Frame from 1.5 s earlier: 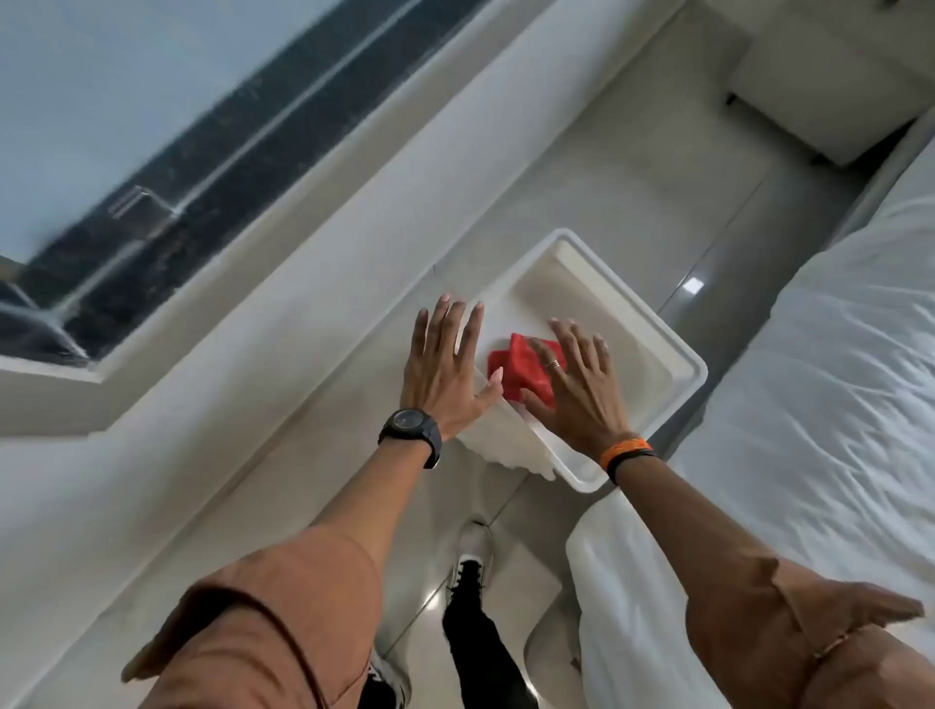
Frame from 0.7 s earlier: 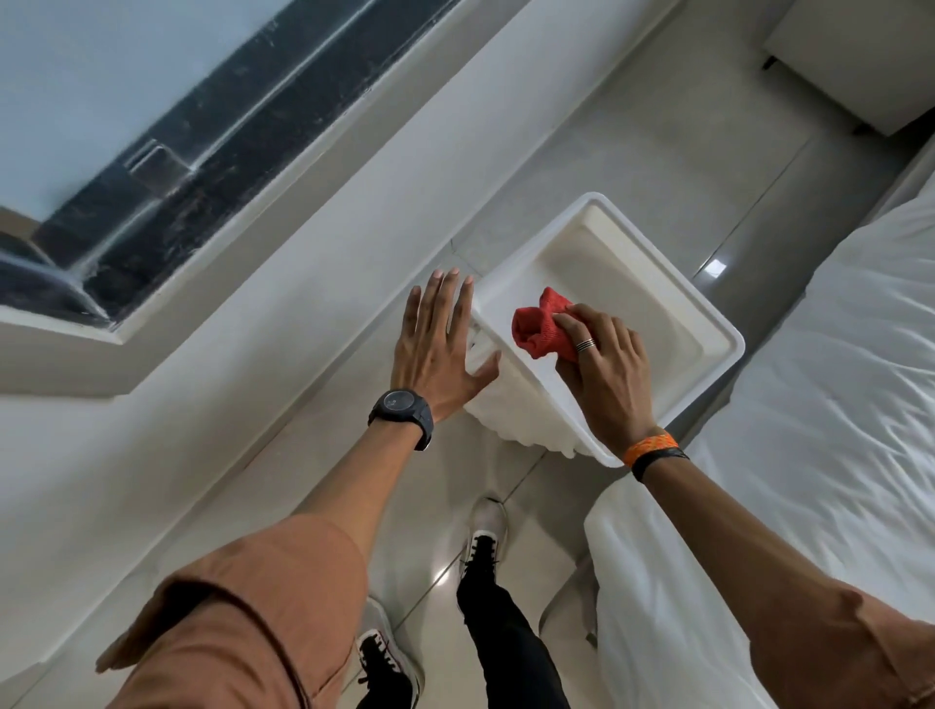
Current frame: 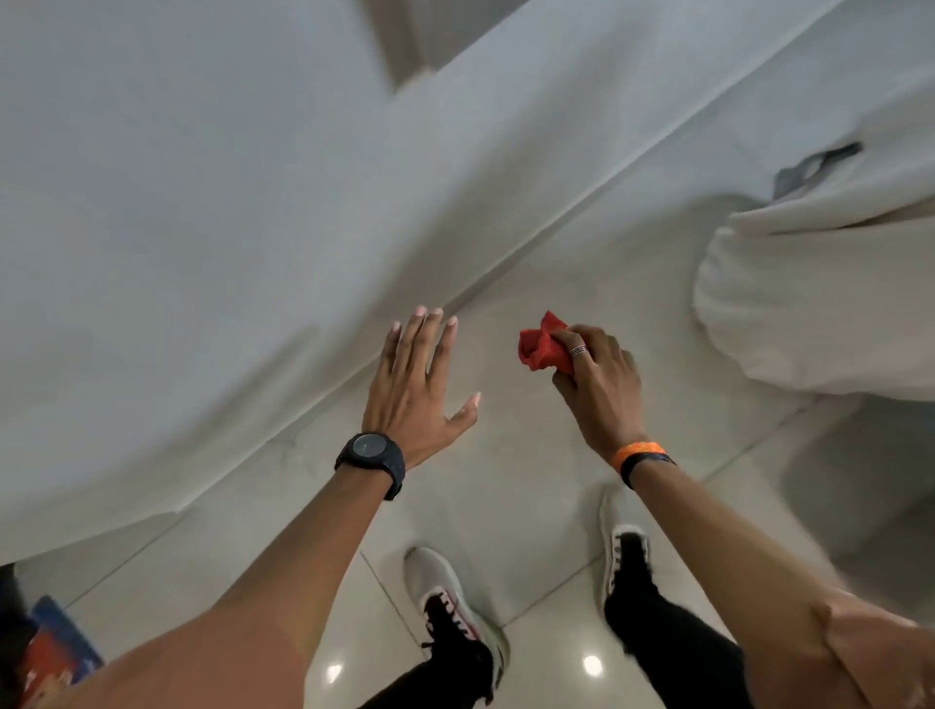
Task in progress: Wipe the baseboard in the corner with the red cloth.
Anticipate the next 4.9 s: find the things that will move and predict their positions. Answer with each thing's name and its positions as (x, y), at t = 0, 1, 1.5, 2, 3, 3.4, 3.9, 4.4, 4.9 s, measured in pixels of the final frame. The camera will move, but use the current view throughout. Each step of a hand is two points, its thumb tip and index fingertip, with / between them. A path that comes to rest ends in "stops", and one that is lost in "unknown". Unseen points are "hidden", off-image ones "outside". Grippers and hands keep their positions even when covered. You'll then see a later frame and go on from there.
red cloth: (545, 344) (448, 332) (428, 350) (446, 334) (402, 366) (418, 353) (393, 384) (470, 320) (393, 388)
left hand: (473, 389)/(446, 318) (411, 357)/(410, 317) (407, 359)/(409, 319) (391, 365)/(407, 332) (380, 381)/(397, 333) stops
right hand: (563, 384)/(561, 338) (437, 351)/(441, 331) (411, 367)/(419, 349) (435, 352)/(442, 334) (397, 374)/(400, 371) (412, 360)/(418, 349) (369, 395)/(378, 381) (449, 330)/(467, 316) (389, 404)/(383, 385)

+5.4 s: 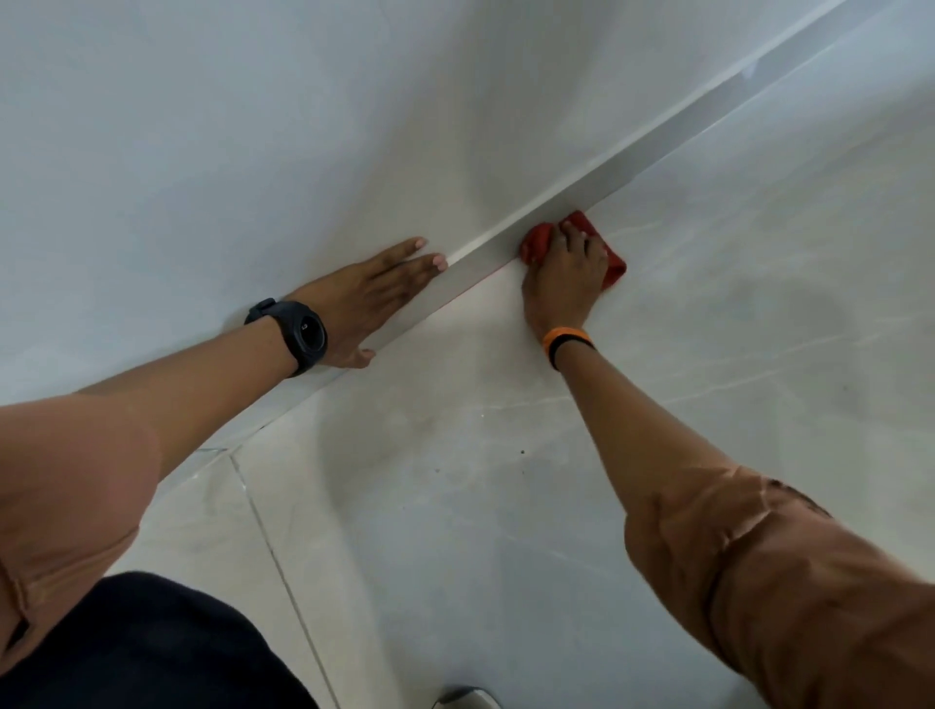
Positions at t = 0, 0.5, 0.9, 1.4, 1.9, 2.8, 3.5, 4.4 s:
red cloth: (571, 246) (521, 266) (484, 298) (611, 208) (470, 308) (487, 297) (540, 269) (549, 265)
left hand: (388, 346)/(424, 248) (406, 353)/(427, 251) (425, 343)/(447, 237) (440, 337)/(457, 233) (447, 338)/(463, 230) (462, 324)/(474, 217) (463, 315)/(472, 211) (457, 314)/(469, 216)
right hand: (549, 271)/(562, 243) (515, 275)/(530, 261) (470, 315)/(477, 302) (592, 216)/(618, 202) (453, 326)/(460, 309) (486, 316)/(480, 295) (516, 304)/(526, 272) (530, 287)/(537, 249)

